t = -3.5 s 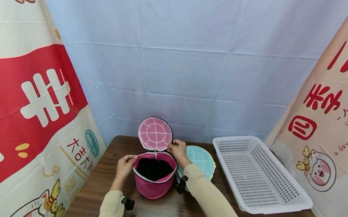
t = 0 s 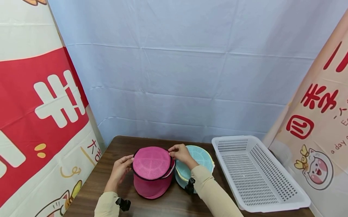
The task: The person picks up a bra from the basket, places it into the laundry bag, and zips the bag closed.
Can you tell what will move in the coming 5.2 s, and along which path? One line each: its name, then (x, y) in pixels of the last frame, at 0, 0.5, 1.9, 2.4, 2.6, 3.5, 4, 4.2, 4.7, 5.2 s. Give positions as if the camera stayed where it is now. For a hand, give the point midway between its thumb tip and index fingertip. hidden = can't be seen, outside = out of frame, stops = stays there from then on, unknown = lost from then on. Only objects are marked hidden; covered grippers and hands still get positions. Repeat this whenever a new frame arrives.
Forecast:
left hand: (138, 157) (137, 158) (137, 158) (136, 158) (135, 159) (139, 152) (144, 149) (144, 148) (146, 148) (147, 153)

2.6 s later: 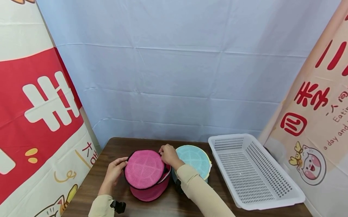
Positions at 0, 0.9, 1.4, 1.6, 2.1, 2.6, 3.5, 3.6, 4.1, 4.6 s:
left hand: (132, 160) (136, 153) (140, 150) (141, 149) (142, 149) (143, 154) (142, 154) (142, 154) (138, 155) (135, 154)

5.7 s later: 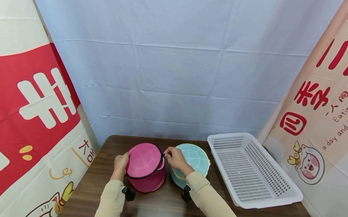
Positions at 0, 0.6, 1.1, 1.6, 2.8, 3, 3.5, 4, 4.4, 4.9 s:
left hand: (133, 155) (133, 157) (141, 147) (146, 146) (144, 149) (144, 149) (142, 151) (138, 151) (137, 150) (136, 153)

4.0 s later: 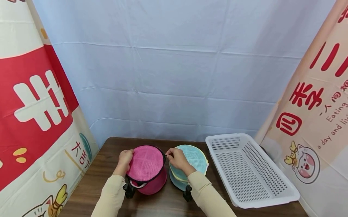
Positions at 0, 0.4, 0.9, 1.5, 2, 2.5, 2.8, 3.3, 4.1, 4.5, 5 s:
left hand: (137, 152) (136, 152) (135, 154) (135, 155) (133, 151) (138, 144) (141, 143) (146, 144) (144, 147) (143, 148) (139, 149)

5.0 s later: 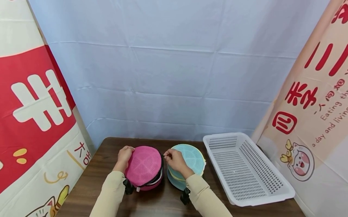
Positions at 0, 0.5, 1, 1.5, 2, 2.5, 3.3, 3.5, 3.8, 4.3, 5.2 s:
left hand: (137, 149) (133, 150) (131, 151) (130, 152) (133, 147) (141, 146) (140, 148) (140, 148) (139, 148) (137, 149) (133, 150)

